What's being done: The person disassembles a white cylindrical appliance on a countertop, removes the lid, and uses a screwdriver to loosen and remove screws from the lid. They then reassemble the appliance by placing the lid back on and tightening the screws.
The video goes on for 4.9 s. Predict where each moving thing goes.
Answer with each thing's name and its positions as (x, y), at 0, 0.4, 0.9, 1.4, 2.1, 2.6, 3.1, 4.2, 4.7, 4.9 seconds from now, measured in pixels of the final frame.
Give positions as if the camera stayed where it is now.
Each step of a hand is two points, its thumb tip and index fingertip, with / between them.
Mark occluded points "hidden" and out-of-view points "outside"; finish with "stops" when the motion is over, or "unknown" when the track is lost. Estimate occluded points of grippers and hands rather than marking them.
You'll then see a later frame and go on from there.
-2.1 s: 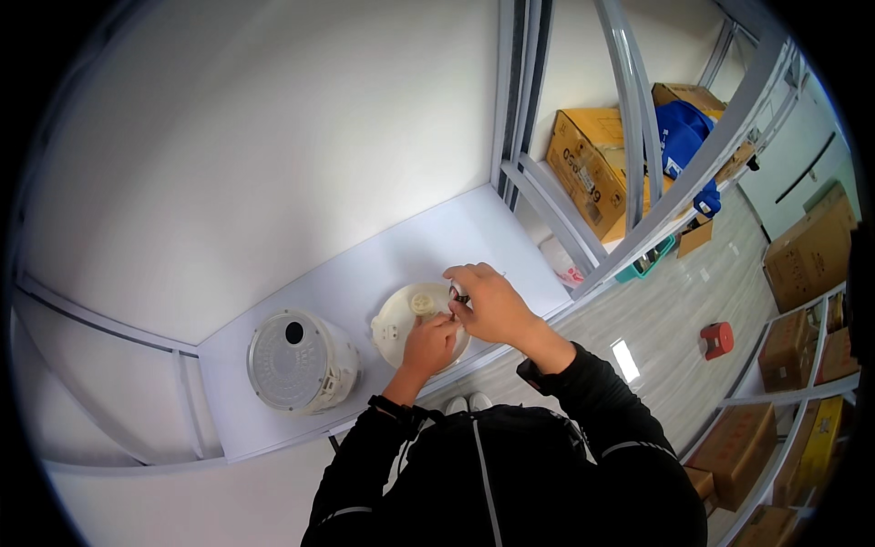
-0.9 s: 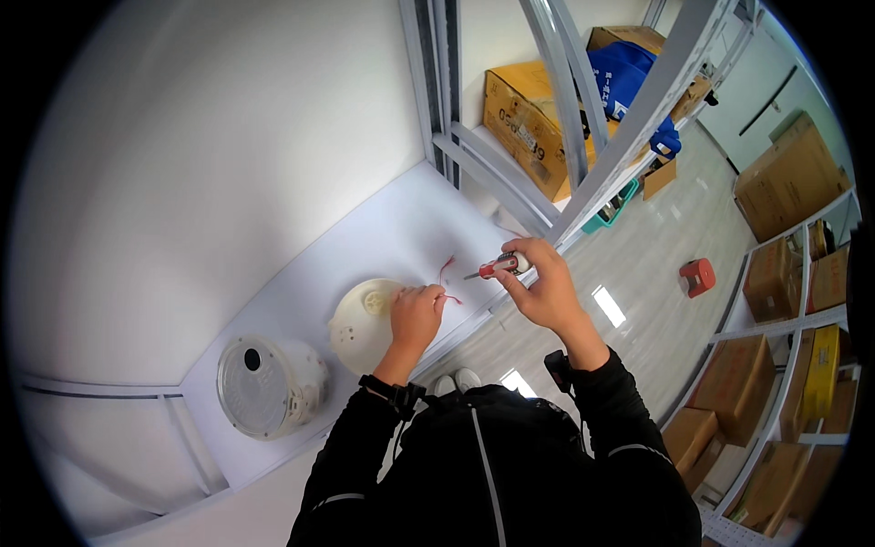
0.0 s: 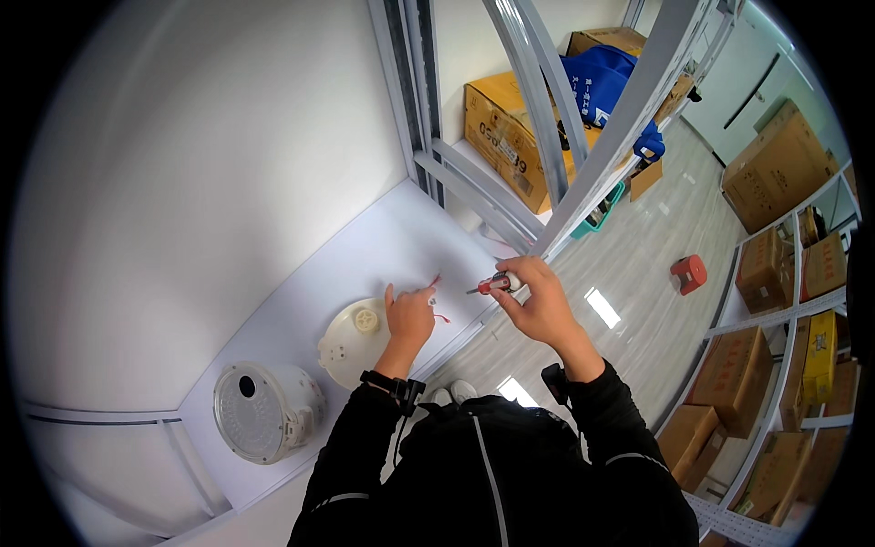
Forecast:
round white plastic lid: (361, 342) (364, 342) (375, 345) (381, 346) (388, 329) (391, 325) stops
screwdriver with red, white and black handle: (496, 283) (455, 284) (394, 315) (396, 324) (407, 327) (378, 354) (378, 353) (378, 360) stops
left hand: (429, 305)/(432, 294) (408, 331)/(399, 314) (360, 365)/(339, 353) (364, 373)/(350, 365) (382, 362)/(369, 356) (388, 361)/(377, 352) (392, 359)/(380, 351) stops
right hand: (495, 293)/(500, 266) (453, 292)/(459, 261) (395, 323)/(390, 295) (398, 333)/(391, 305) (409, 338)/(404, 309) (383, 366)/(374, 343) (383, 363)/(375, 343) (381, 371)/(372, 350) (384, 369)/(371, 350) (380, 374)/(367, 358)

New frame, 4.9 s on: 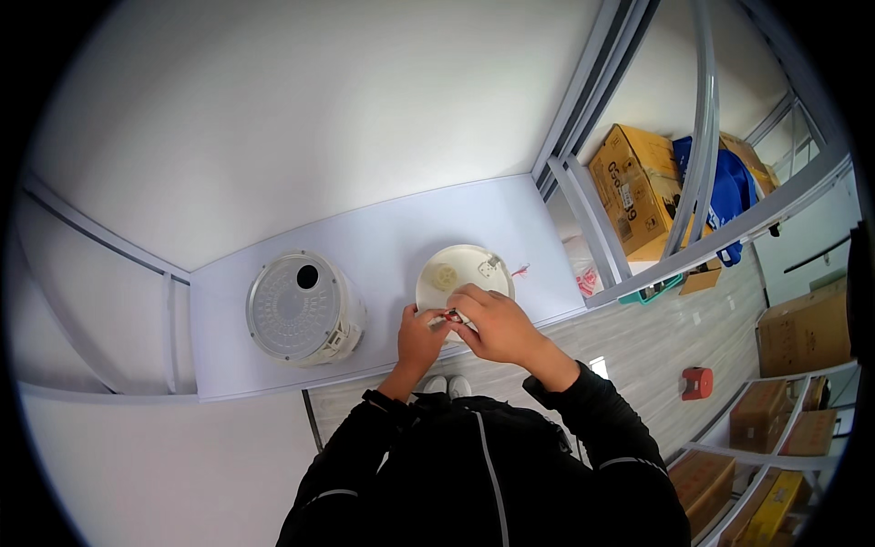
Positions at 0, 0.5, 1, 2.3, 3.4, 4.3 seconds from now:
screwdriver with red, white and black handle: (455, 316) (451, 309) (453, 311) (436, 313) (444, 308) (442, 308)
right hand: (454, 328)/(452, 307) (442, 319)/(447, 298) (471, 318)/(463, 296) (435, 321)/(431, 297) (439, 315)/(444, 288) (444, 317)/(434, 291)

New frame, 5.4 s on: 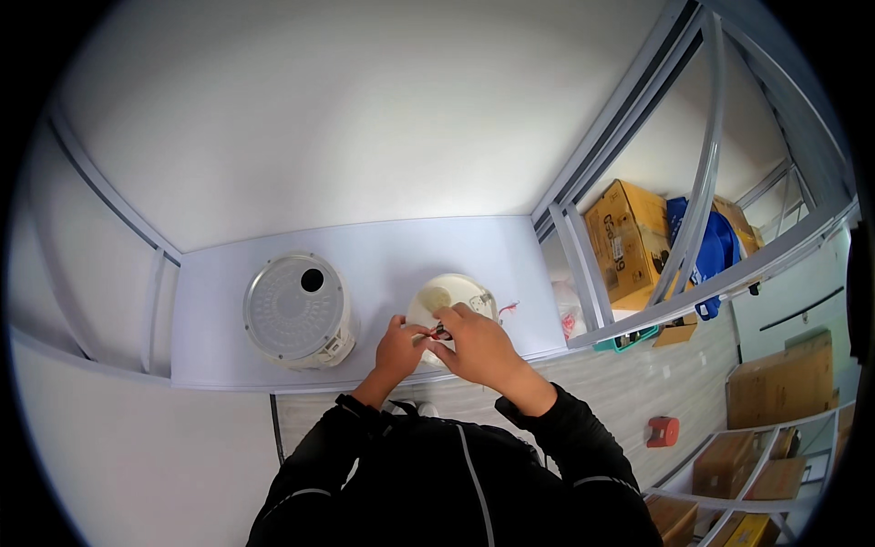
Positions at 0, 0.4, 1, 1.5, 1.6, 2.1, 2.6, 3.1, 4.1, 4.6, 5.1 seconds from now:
screwdriver with red, white and black handle: (440, 332) (438, 335) (438, 328) (426, 321) (424, 322) (418, 332) (428, 331) (426, 334) (525, 303) (572, 333) (597, 340)
left hand: (427, 342)/(428, 332) (424, 340)/(424, 332) (421, 340)/(422, 334) (418, 340)/(421, 339) (418, 340)/(420, 340) (426, 335)/(420, 321) (426, 339)/(429, 327) (428, 342)/(424, 337) (453, 341)/(452, 337) (501, 344)/(501, 341) (502, 335)/(502, 331)
right hand: (443, 342)/(436, 320) (432, 352)/(434, 327) (441, 338)/(437, 309) (429, 332)/(416, 309) (424, 331)/(414, 308) (417, 342)/(406, 322) (420, 342)/(415, 317) (425, 343)/(418, 316) (508, 312)/(531, 286) (559, 338)/(584, 318) (587, 348)/(604, 328)

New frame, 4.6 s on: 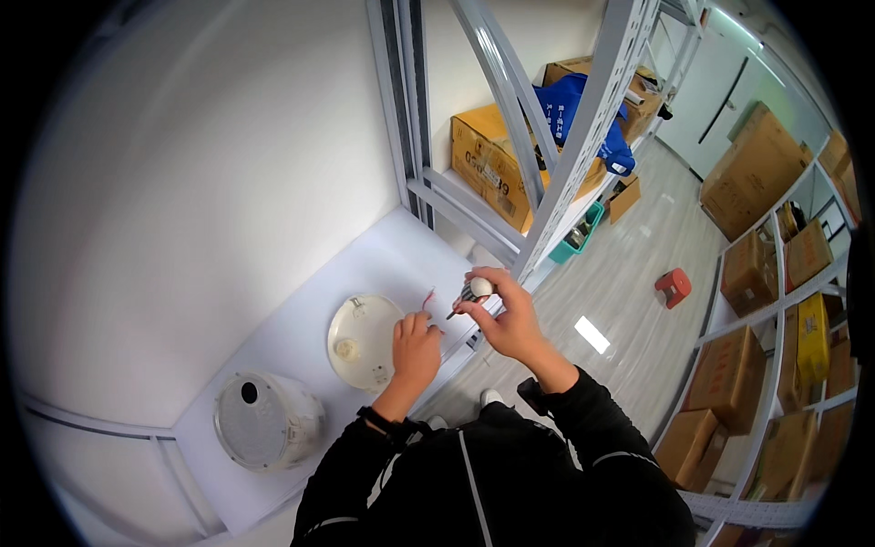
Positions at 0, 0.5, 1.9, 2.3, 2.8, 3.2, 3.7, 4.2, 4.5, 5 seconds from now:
screwdriver with red, white and black handle: (470, 294) (509, 279) (409, 329) (383, 357) (381, 365) (389, 367) (392, 362) (394, 368) (396, 365) (384, 374)
left hand: (436, 337)/(436, 334) (442, 324)/(440, 320) (387, 373)/(356, 367) (388, 372)/(375, 362) (390, 373)/(383, 365) stops
right hand: (463, 306)/(472, 273) (506, 292)/(508, 263) (416, 341)/(398, 312) (390, 367)/(375, 342) (386, 378)/(376, 350) (391, 379)/(386, 353) (408, 373)/(399, 354) (402, 373)/(398, 354) (406, 365)/(405, 348) (386, 378)/(376, 362)

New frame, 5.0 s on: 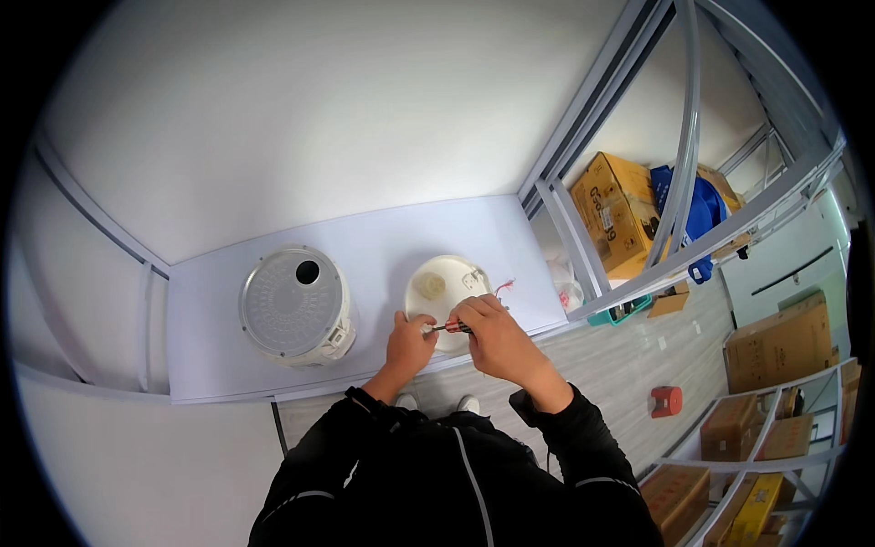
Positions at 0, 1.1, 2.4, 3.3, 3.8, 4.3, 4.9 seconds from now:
round white plastic lid: (448, 301) (448, 300) (445, 299) (444, 301) (444, 300) (438, 295) (434, 287)
screwdriver with red, white and black handle: (459, 327) (455, 320) (448, 321) (453, 317) (457, 319) (450, 315) (477, 308)
right hand: (458, 332)/(459, 313) (450, 324)/(460, 304) (441, 326)/(445, 311) (452, 322)/(457, 299) (456, 328)/(466, 313) (452, 321)/(453, 305) (481, 314)/(486, 294)

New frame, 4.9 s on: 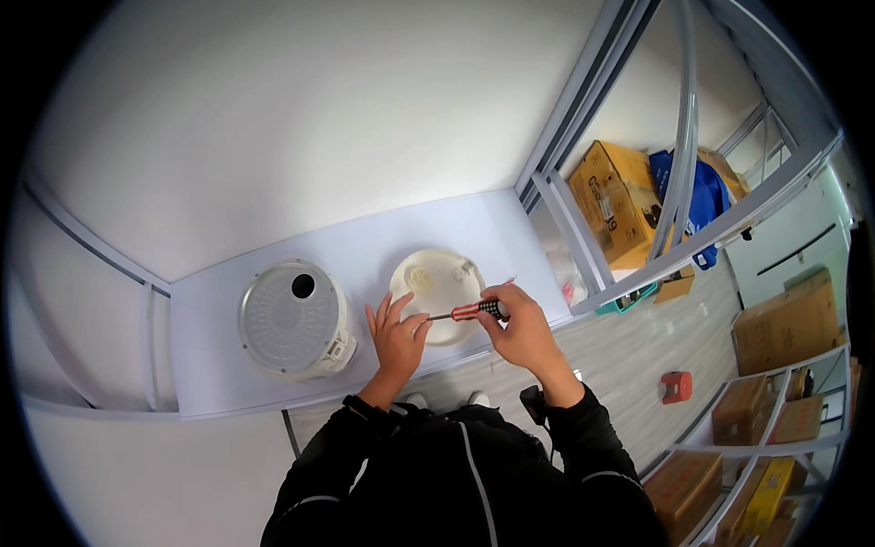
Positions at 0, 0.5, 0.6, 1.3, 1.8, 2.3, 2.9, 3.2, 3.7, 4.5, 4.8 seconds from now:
round white plastic lid: (436, 295) (436, 295) (436, 295) (436, 295) (436, 295) (436, 295) (432, 282) (429, 282) (421, 288) (421, 269) (414, 271)
screwdriver with red, white and black handle: (477, 310) (534, 297) (549, 293) (585, 286) (583, 286) (533, 301) (476, 311) (456, 299) (465, 305) hidden hidden
small metal screw: (427, 319) (470, 305) (482, 301) (500, 304) hidden hidden hidden hidden hidden hidden hidden
left hand: (429, 324)/(424, 320) (467, 310)/(465, 304) (480, 307)/(478, 301) (497, 311)/(496, 307) (501, 309)/(497, 301) (454, 324)/(447, 292) (433, 322)/(439, 294) (418, 320)/(417, 306) (410, 330)/(410, 318) (417, 316)/(414, 308) (407, 316)/(404, 309)
right hand: (482, 316)/(486, 296) (541, 300)/(545, 285) (555, 294)/(559, 281) (587, 289)/(591, 275) (583, 291)/(587, 274) (535, 306)/(545, 295) (479, 330)/(484, 308) (453, 317)/(464, 297) (456, 279)/(457, 279) (445, 285)/(436, 281) (443, 288)/(440, 288)

